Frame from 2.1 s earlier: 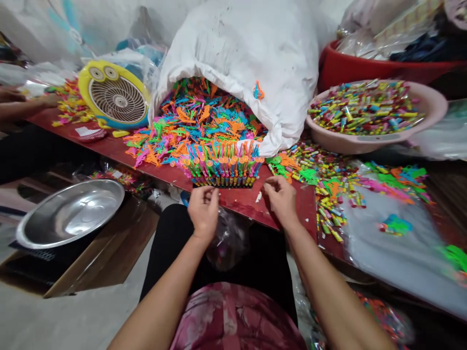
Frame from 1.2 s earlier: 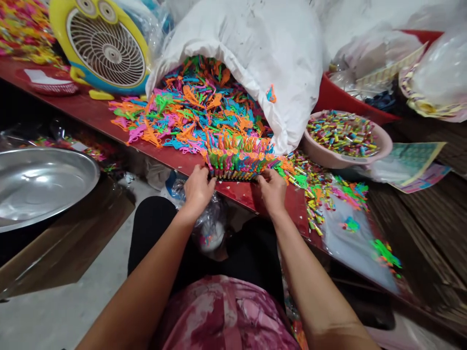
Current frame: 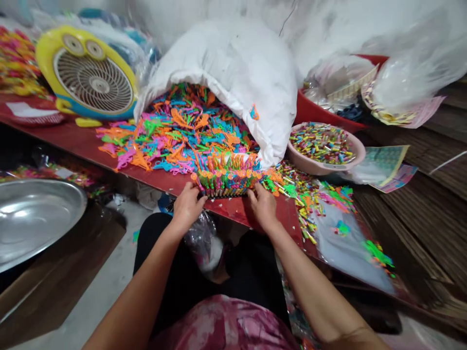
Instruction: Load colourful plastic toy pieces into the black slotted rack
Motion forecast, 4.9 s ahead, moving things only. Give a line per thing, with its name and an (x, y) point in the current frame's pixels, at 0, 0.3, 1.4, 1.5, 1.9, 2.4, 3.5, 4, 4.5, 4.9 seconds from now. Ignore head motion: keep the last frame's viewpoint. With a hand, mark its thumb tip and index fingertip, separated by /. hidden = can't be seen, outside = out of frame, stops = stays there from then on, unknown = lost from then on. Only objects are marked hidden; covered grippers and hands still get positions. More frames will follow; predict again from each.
black slotted rack filled with colourful toys: (227, 181) (228, 181) (259, 186) (262, 189) (265, 192) stops
pink and orange toy piece: (335, 202) (335, 202) (335, 202) (335, 202) (335, 202) (335, 202) (333, 201) (343, 217) (354, 235) (354, 235)
left hand: (205, 196)/(204, 195) (205, 197)/(204, 197) (242, 216)/(247, 214) (248, 223)/(252, 220) (247, 228)/(246, 222) (241, 213)/(235, 212) unknown
right hand: (250, 191)/(247, 190) (257, 198)/(255, 188) (321, 221)/(319, 215) (328, 233)/(327, 226) (328, 237)/(327, 232) (346, 246)/(341, 240) (340, 210)/(340, 207) (346, 204)/(344, 197) (358, 209)/(353, 212) (337, 274)/(327, 277)

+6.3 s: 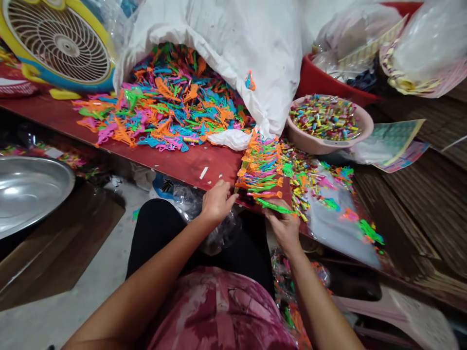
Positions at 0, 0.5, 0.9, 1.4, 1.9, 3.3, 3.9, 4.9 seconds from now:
black slotted rack filled with colourful toys: (261, 172) (262, 173) (262, 174) (263, 173) (261, 172) (257, 164) (252, 163) (266, 158)
green toy gun with orange dart: (274, 207) (269, 205) (271, 201) (267, 204) (265, 201) (254, 191) (246, 193) (261, 191)
left hand: (236, 195)/(231, 196) (235, 195)/(231, 196) (228, 195)/(232, 196) (232, 195)/(232, 195) (232, 196)/(233, 195) (257, 192)/(253, 188) (244, 197)/(239, 195) (257, 196)/(258, 190)
right hand: (265, 209)/(264, 205) (262, 209)/(261, 203) (262, 205)/(262, 206) (259, 208)/(259, 208) (256, 203)/(257, 204) (253, 197)/(252, 197) (254, 194)/(252, 195) (267, 200)/(265, 186)

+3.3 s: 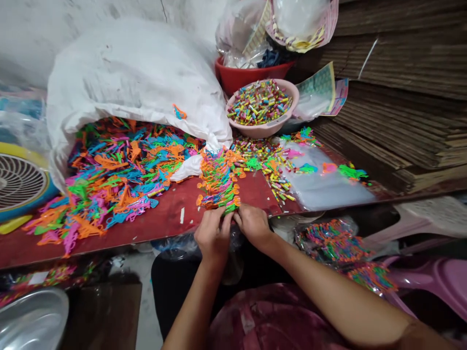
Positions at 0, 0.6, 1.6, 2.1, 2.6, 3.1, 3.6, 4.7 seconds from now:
green toy gun with orange dart: (231, 208) (226, 212) (232, 208) (231, 208) (218, 221) (218, 220) (210, 220) (223, 221)
pink toy gun with orange dart: hidden hidden hidden hidden (225, 209) (223, 207) (211, 209) (238, 200)
left hand: (229, 212)/(226, 209) (225, 219)/(221, 219) (231, 216)/(229, 209) (230, 216)/(231, 201) (218, 222)/(221, 218) (229, 209)/(227, 205) (224, 211)/(225, 206) (233, 213)/(225, 211)
right hand: (235, 211)/(235, 212) (234, 209)/(235, 209) (243, 211)/(234, 201) (237, 203)/(231, 203) (235, 203)/(232, 205) (238, 205)/(235, 201) (236, 208)/(233, 205) (243, 202)/(241, 199)

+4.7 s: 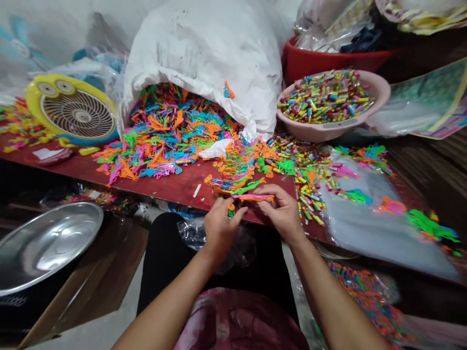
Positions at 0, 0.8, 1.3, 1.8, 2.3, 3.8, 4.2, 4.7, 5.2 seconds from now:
black slotted rack filled with colourful toys: (239, 172) (233, 169) (236, 170) (237, 172) (236, 173) (236, 174) (235, 174) (235, 174) (230, 176)
green toy gun with orange dart: (231, 211) (232, 208) (231, 208) (236, 210) (235, 206) (227, 209) (227, 208) (228, 209) (228, 229)
pink toy gun with orange dart: (255, 197) (282, 189) (277, 186) (272, 184) (272, 184) (272, 184) (283, 188) (270, 193) (255, 208)
left hand: (244, 208)/(237, 202) (241, 203)/(238, 208) (241, 204)/(238, 208) (244, 207)/(240, 204) (243, 203)/(236, 208) (236, 206)/(234, 208) (237, 206)/(234, 207) (237, 206)/(235, 208) (241, 223)/(238, 214)
right hand: (258, 201)/(257, 196) (289, 185)/(291, 185) (251, 198)/(250, 186) (248, 190)/(245, 190) (251, 195)/(246, 192) (279, 197)/(278, 197) (278, 200)/(277, 197) (266, 206)/(266, 204) (266, 220)/(263, 211)

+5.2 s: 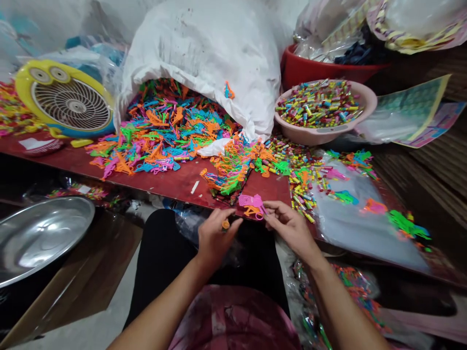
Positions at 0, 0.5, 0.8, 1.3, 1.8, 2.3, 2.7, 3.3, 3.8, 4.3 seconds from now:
green toy gun with orange dart: (225, 225) (226, 224) (226, 224) (228, 228) (225, 229) (225, 224) (226, 215) (227, 210) stops
pink toy gun with orange dart: (252, 205) (243, 217) (242, 209) (246, 211) (248, 219) (255, 193) (257, 190) stops
left hand: (239, 219)/(236, 210) (240, 224)/(243, 219) (237, 215)/(239, 219) (235, 213)/(236, 224) (239, 220)/(238, 228) (231, 203)/(232, 214) (235, 203)/(233, 199) (237, 204)/(237, 200) stops
right hand: (263, 215)/(260, 207) (256, 220)/(247, 211) (254, 219)/(251, 205) (251, 214)/(249, 214) (258, 212)/(251, 202) (254, 206)/(253, 208) (251, 203)/(251, 204) (250, 200)/(252, 196) (250, 199)/(250, 193) (247, 198)/(248, 191)

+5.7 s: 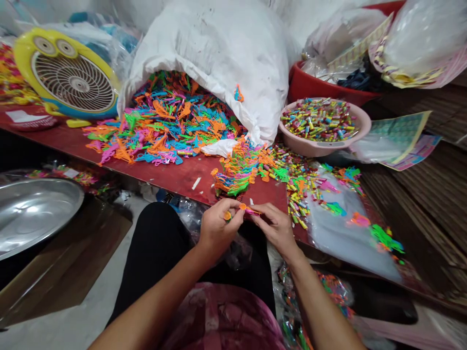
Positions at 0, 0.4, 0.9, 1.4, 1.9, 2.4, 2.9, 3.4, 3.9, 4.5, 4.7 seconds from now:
green toy gun with orange dart: (228, 216) (226, 211) (231, 207) (231, 207) (237, 228) (228, 223) (228, 222) (233, 210) (218, 211) stops
pink toy gun with orange dart: (249, 210) (253, 197) (250, 195) (250, 195) (255, 206) (247, 203) (244, 203) (255, 198) (242, 209) (236, 201) (237, 199)
left hand: (242, 209)/(242, 208) (239, 206)/(233, 198) (239, 203)/(238, 200) (240, 203)/(238, 202) (244, 220)/(244, 205) (236, 213)/(242, 205) (236, 206)/(237, 207) (243, 203)/(240, 207) (228, 209)/(230, 212) stops
right hand: (254, 216)/(248, 208) (258, 202)/(257, 196) (255, 202)/(253, 195) (256, 201)/(252, 195) (250, 213)/(254, 213) (246, 217)/(242, 212) (250, 207)/(248, 203) (256, 200)/(254, 197) (246, 214)/(239, 209) (240, 206)/(238, 209) (239, 205)/(237, 207)

